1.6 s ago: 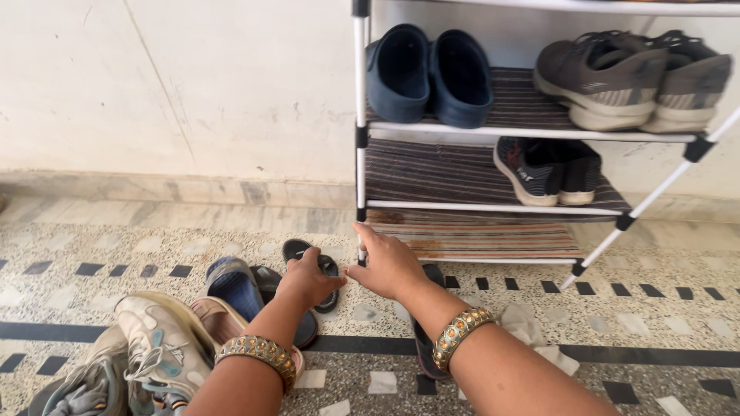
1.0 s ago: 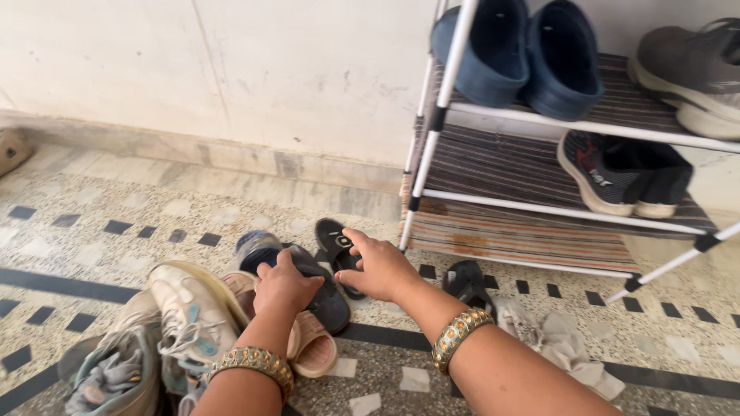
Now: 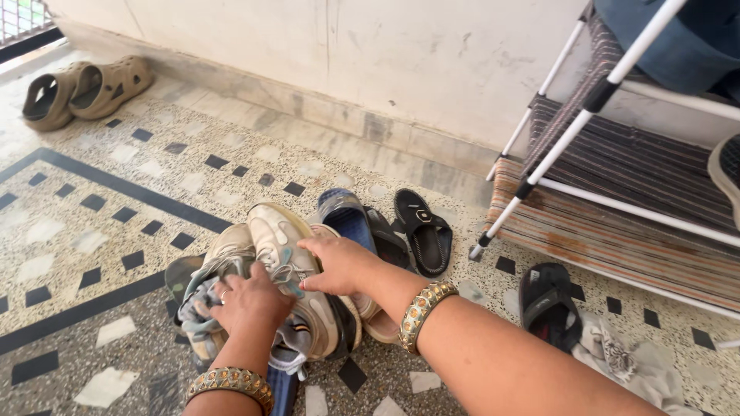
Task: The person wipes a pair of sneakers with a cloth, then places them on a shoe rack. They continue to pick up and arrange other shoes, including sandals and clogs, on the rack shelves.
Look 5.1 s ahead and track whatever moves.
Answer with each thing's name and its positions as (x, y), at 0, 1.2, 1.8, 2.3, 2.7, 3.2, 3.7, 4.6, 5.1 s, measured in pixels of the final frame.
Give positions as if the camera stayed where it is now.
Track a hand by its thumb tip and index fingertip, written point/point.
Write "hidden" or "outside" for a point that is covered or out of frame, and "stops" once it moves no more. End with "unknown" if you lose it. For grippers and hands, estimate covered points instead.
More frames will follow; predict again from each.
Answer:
beige sneaker with light blue trim: (215, 289) (212, 289) (207, 288) (215, 296) (274, 301) (410, 292) (505, 330) (588, 333) (627, 334)
beige sneaker with light blue trim: (291, 277) (276, 277) (276, 277) (291, 277) (327, 246) (465, 257) (558, 331) (632, 374) (663, 394)
left hand: (299, 298)/(260, 274) (266, 335)/(257, 300) (231, 341)/(236, 298) (222, 287)/(221, 276) (274, 236)/(275, 231) (421, 216)/(417, 202) (516, 272)/(513, 253) (645, 311)/(647, 303) (686, 325)/(683, 315)
right hand: (302, 288)/(298, 240) (291, 332)/(278, 273) (309, 315)/(299, 254) (320, 269)/(319, 248) (367, 225)/(350, 203) (482, 230)/(469, 216) (568, 302)/(551, 294) (667, 359)/(654, 353) (702, 391)/(688, 375)

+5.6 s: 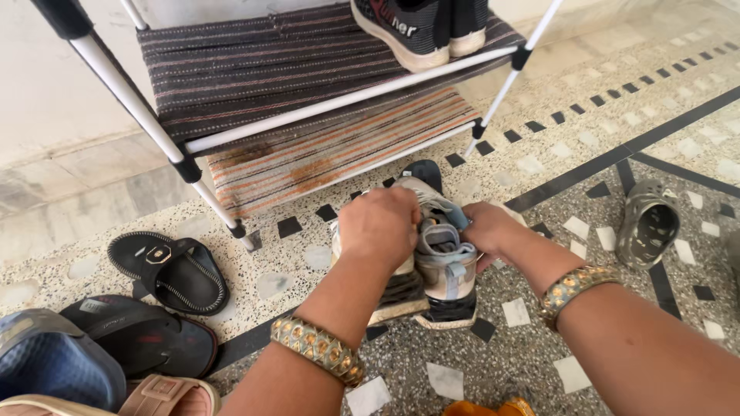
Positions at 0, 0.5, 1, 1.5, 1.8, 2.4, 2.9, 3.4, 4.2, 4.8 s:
beige sneaker with light blue trim: (387, 272) (409, 295) (379, 271) (384, 273) (386, 281) (392, 293) stops
beige sneaker with light blue trim: (439, 252) (460, 261) (464, 275) (490, 273) (482, 273) (467, 265) (493, 277) (517, 253) stops
off-white cloth: (509, 220) (509, 220) (509, 220) (509, 220) (509, 220) (509, 220) (509, 220) (494, 218) (498, 204) (591, 199)
left hand: (410, 234)/(411, 223) (419, 242)/(420, 239) (405, 297)/(401, 293) (416, 307)/(405, 285) (441, 322)/(423, 295) (452, 307)/(440, 289) (465, 292)/(443, 257) (511, 242)/(500, 218) (527, 254)/(506, 221) (584, 192)/(560, 189)
right hand: (461, 237)/(450, 228) (468, 243)/(462, 233) (449, 259)/(435, 231) (459, 294)/(449, 272) (466, 285)/(448, 276) (455, 307)/(436, 297) (491, 242)/(475, 226) (512, 239)/(502, 229) (523, 216)/(524, 201) (668, 141)/(661, 118)

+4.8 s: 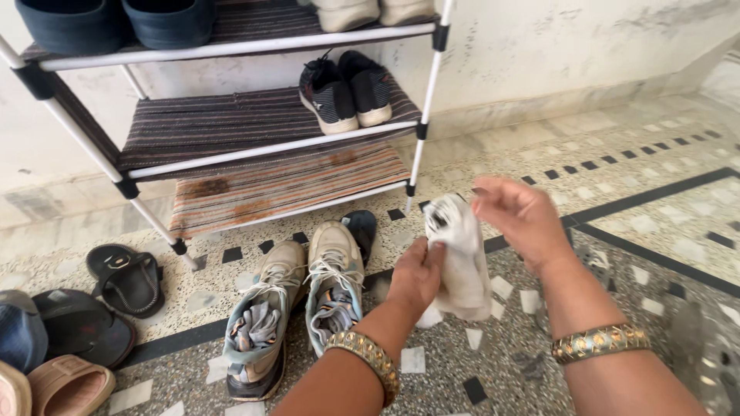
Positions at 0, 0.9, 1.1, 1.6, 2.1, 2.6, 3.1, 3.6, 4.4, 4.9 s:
off-white cloth: (459, 257) (533, 269) (525, 250) (514, 281) (530, 272) (513, 249) (529, 252) (515, 289) (330, 243) (255, 180)
left hand: (440, 247)/(433, 244) (505, 259)/(507, 246) (496, 263)/(490, 256) (455, 182)/(494, 203) (493, 200)/(489, 197) (442, 236)/(436, 245) (457, 188)/(450, 202) (434, 169)/(458, 186) (336, 300)/(331, 251) (339, 290)/(331, 277)
right hand: (475, 205)/(473, 185) (568, 209)/(531, 190) (540, 212)/(533, 181) (476, 262)/(487, 195) (512, 221)/(526, 188) (566, 175)/(542, 195) (549, 200)/(538, 197) (491, 233)/(501, 183) (393, 237)/(403, 196) (365, 198)/(377, 138)

